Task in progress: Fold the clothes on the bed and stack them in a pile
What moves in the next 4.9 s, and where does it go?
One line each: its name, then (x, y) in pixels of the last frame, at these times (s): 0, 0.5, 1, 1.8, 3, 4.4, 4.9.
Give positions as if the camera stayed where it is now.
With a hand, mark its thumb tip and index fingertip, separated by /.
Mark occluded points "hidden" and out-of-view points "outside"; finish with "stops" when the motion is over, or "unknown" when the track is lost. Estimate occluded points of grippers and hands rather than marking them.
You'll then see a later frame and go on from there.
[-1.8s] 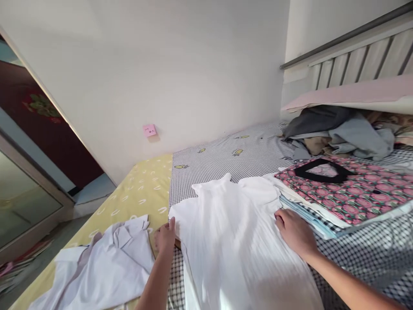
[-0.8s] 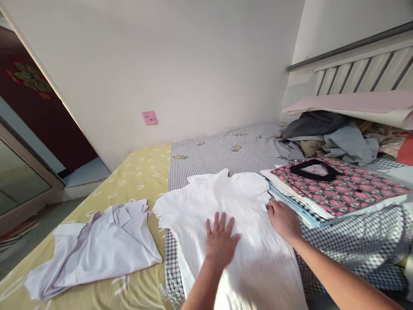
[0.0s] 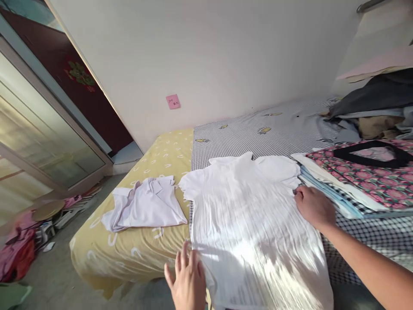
white short-sleeved blouse: (252, 228) (253, 229) (244, 217) (241, 209) (239, 215) hidden (229, 214)
left hand: (194, 264)/(197, 251) (192, 259)/(193, 260) unknown
right hand: (299, 192)/(296, 193) (298, 192)/(296, 193) (297, 190)/(294, 192) (298, 190)/(293, 191) (309, 263)/(306, 255) unknown

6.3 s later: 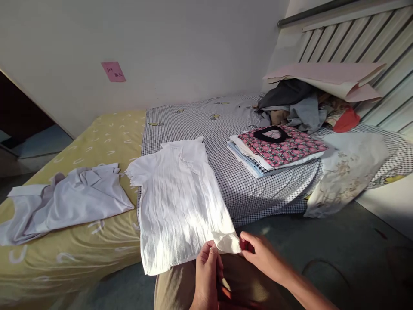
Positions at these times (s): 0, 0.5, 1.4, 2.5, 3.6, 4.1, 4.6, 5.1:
white short-sleeved blouse: (181, 202) (180, 201) (179, 201) (178, 202) (177, 204) (182, 196) (180, 193) (178, 189)
right hand: (242, 251)/(244, 251) (240, 242)/(234, 223) (234, 244)/(235, 244) (234, 249)/(239, 250) (211, 180)/(208, 170) (185, 174)/(185, 167) stops

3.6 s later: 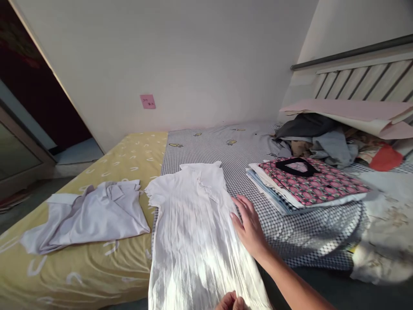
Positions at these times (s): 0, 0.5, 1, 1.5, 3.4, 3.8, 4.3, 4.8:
white short-sleeved blouse: (197, 232) (198, 223) (197, 218) (195, 214) (206, 227) (208, 226) (211, 232) (212, 233)
right hand: (235, 211)/(231, 198) (204, 198)/(202, 191) stops

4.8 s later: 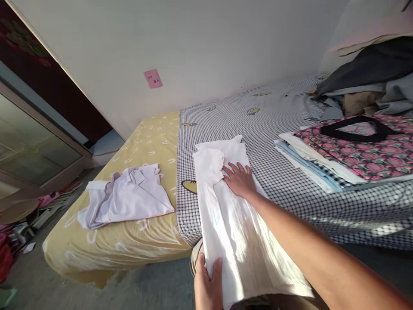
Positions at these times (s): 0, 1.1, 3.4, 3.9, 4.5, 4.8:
white short-sleeved blouse: (236, 211) (234, 209) (237, 232) (231, 210) (231, 202) (231, 201)
left hand: (215, 255)/(211, 250) (217, 267)/(205, 252) (199, 239)/(206, 227) (228, 187)/(228, 175) (238, 188)/(232, 176) (237, 187)/(231, 175)
right hand: (224, 175)/(222, 167) (308, 244)/(290, 231) (288, 229)/(270, 220) (231, 188)/(225, 180) (230, 152)/(226, 147) (223, 160)/(221, 161)

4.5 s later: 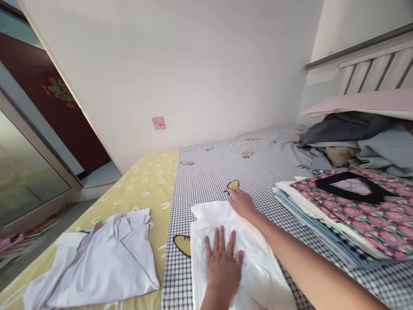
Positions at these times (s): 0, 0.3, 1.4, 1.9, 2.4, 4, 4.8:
white short-sleeved blouse: (236, 271) (235, 268) (234, 280) (231, 269) (228, 267) (236, 272) (241, 270)
left hand: (242, 251)/(234, 231) (241, 249)/(233, 230) (233, 247)/(227, 231) (187, 221)/(184, 230) (202, 210)/(199, 213) (210, 239)/(207, 224) (207, 239)/(207, 224)
right hand: (231, 200)/(226, 193) (223, 208)/(221, 208) (225, 221)/(219, 215) (214, 226)/(214, 216) (215, 225)/(213, 219) unknown

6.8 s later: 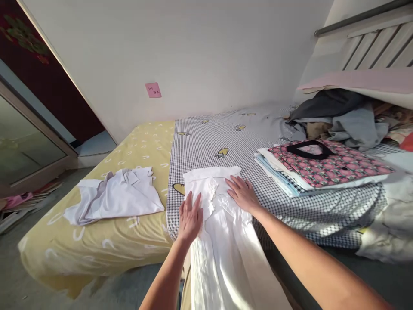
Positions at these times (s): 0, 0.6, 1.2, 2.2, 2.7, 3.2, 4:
white short-sleeved blouse: (223, 234) (230, 250) stops
left hand: (197, 208)/(199, 195) outside/(201, 304) outside/(198, 293) outside/(188, 291) outside/(195, 295) outside outside/(198, 294)
right hand: (229, 190)/(225, 181) (276, 291)/(257, 283) (275, 294)/(257, 284) (267, 294)/(250, 284) (278, 298)/(260, 282) (282, 297)/(261, 297) (289, 296)/(273, 280)

